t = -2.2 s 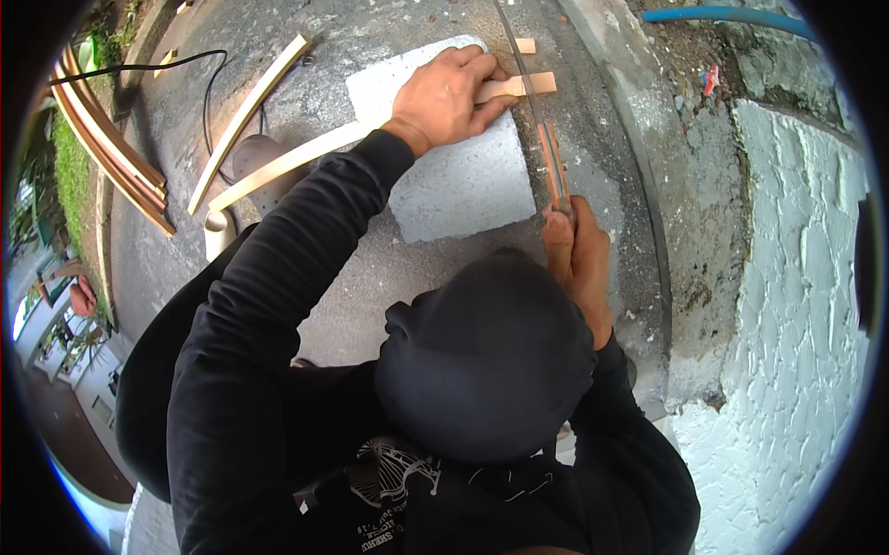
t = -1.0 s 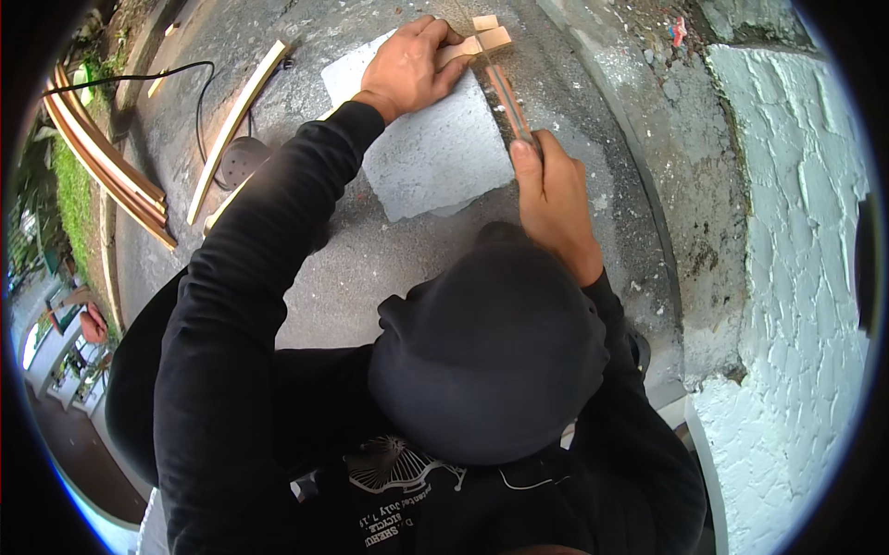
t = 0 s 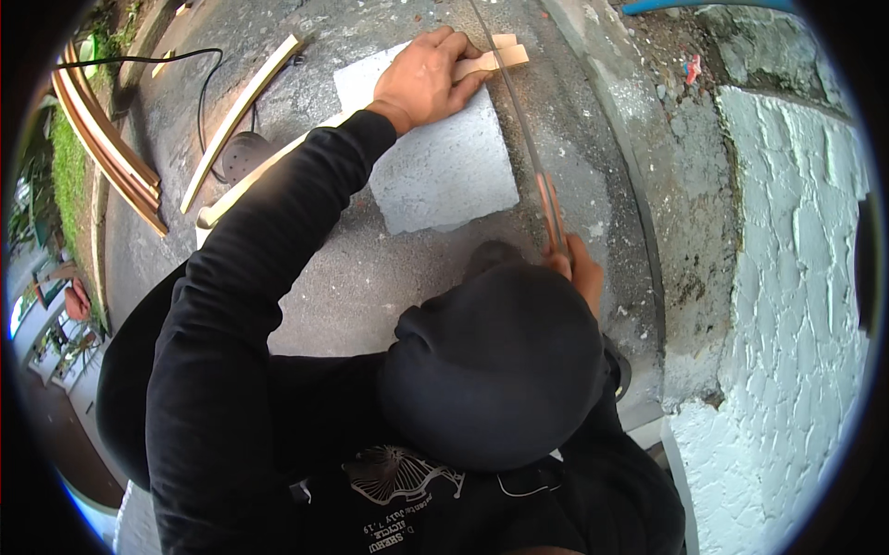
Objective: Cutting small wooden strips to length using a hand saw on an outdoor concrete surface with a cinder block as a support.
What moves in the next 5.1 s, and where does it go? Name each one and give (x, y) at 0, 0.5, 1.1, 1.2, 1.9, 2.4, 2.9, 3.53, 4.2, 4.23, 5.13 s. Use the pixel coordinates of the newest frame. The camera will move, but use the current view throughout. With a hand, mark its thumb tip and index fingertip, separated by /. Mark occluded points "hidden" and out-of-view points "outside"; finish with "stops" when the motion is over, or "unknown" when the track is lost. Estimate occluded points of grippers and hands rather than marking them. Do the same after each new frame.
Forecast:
hand saw with orange handle: (533, 155) (532, 139) (516, 78) (512, 105) (516, 83) (517, 72) (524, 109) (536, 123) (527, 135) (534, 151) (543, 163)
light wooden strip: (333, 122) (330, 114) (473, 52) (460, 52) (470, 52) (476, 48) (461, 45) (466, 51) (329, 119) (327, 119) (335, 124)
left hand: (478, 73)/(468, 52) (474, 66)/(463, 46) (478, 63)/(463, 44) (467, 60)/(454, 40) (476, 60)/(461, 41) (485, 58)/(468, 41) (469, 63)/(454, 48) (474, 54)/(458, 38) (467, 63)/(453, 46) (471, 61)/(457, 44) (481, 67)/(469, 47)
right hand: (551, 245)/(546, 245) (555, 229)/(549, 231) (530, 146)/(531, 159) (534, 187)/(534, 197) (539, 142)/(537, 158) (539, 130)/(533, 152) (547, 185)/(540, 200) (555, 189)/(548, 200) (552, 223)/(547, 229) (558, 227)/(552, 232) (576, 237)/(564, 249)

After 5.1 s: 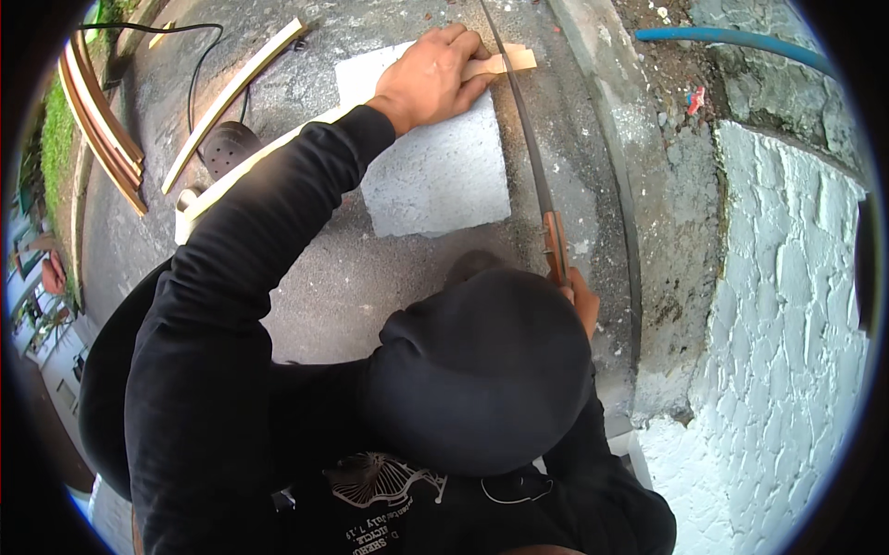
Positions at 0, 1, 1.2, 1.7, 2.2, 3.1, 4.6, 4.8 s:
hand saw with orange handle: (539, 178) (527, 111) (530, 131) (535, 161) (530, 116) (532, 116) (553, 171) (525, 82)
light wooden strip: (331, 117) (328, 111) (336, 118) (338, 125) (345, 127) (490, 74) (482, 65) (474, 50)
left hand: (487, 74)/(478, 52) (487, 72)/(478, 52) (491, 98)/(484, 77) (496, 98)/(491, 76) (497, 102)/(492, 79) (492, 89)/(485, 67) (484, 76)/(474, 54) (489, 64)/(475, 43)
right hand: (565, 254)/(551, 264) (551, 208)/(541, 215) (541, 212)/(528, 221) (546, 247)/(534, 256) (545, 203)/(535, 217) (557, 199)/(545, 216) (581, 246)/(565, 264) (553, 152)/(543, 177)

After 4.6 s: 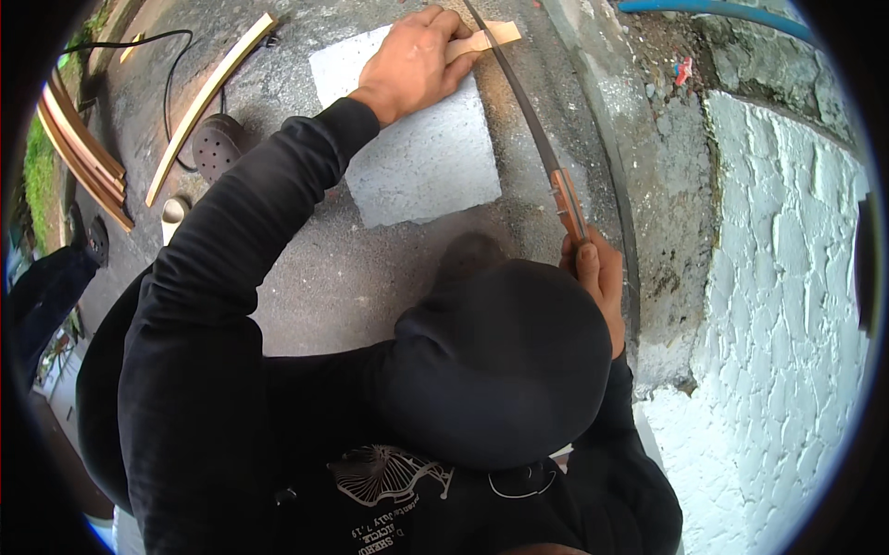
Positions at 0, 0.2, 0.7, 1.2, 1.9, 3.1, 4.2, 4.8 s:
hand saw with orange handle: (545, 150) (510, 61) (513, 72) (522, 97) (526, 86) (560, 147) stops
light wooden strip: (465, 46) (455, 30) (460, 35) (462, 33) (463, 33) (220, 55) (234, 57) (234, 71)
left hand: (467, 57)/(456, 35) (472, 44)/(457, 24) (469, 42)/(451, 25) (470, 44)/(455, 25) (467, 42)/(454, 22) outside (275, 18)/outside (269, 25)/(268, 5)
right hand: (578, 226)/(562, 244) (544, 131)/(534, 156) (551, 146)/(542, 166) (554, 172)/(549, 194) (560, 162)/(552, 186) (536, 247)/(555, 239) (519, 245)/(552, 238) (520, 238)/(552, 233)

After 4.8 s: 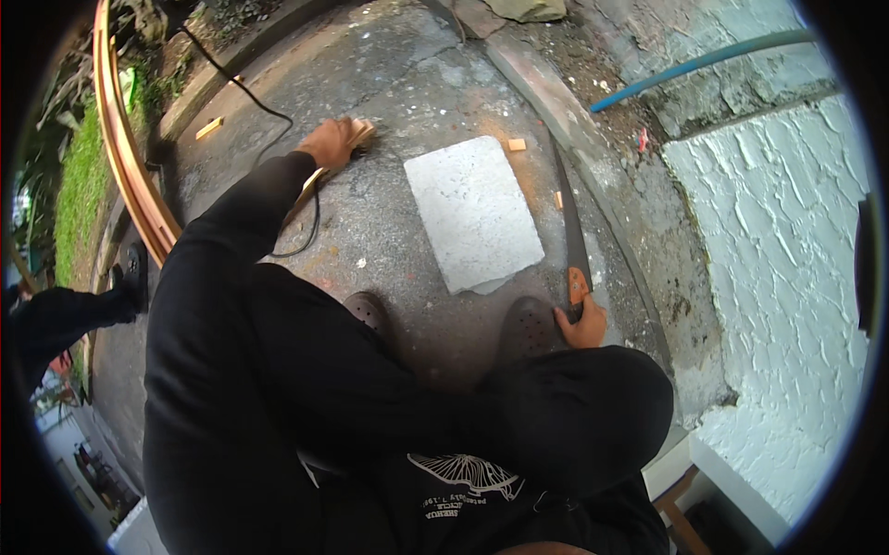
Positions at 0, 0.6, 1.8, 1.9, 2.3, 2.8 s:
hand saw with orange handle: (572, 233) (569, 223) (573, 213) (572, 215) (484, 222) (500, 210)
light wooden strip: (314, 178) outside (339, 80) (337, 96) (337, 81) (314, 87)
left hand: (345, 143)/(342, 126) outside (352, 10)/outside (342, 11)/(256, 2) (313, 1)/(226, 1) outside
right hand: (554, 310)/(578, 300) (555, 280)/(578, 267) (468, 223)/(490, 199) (474, 235)/(496, 212) (512, 306)/(534, 288) (600, 309)/(609, 293)

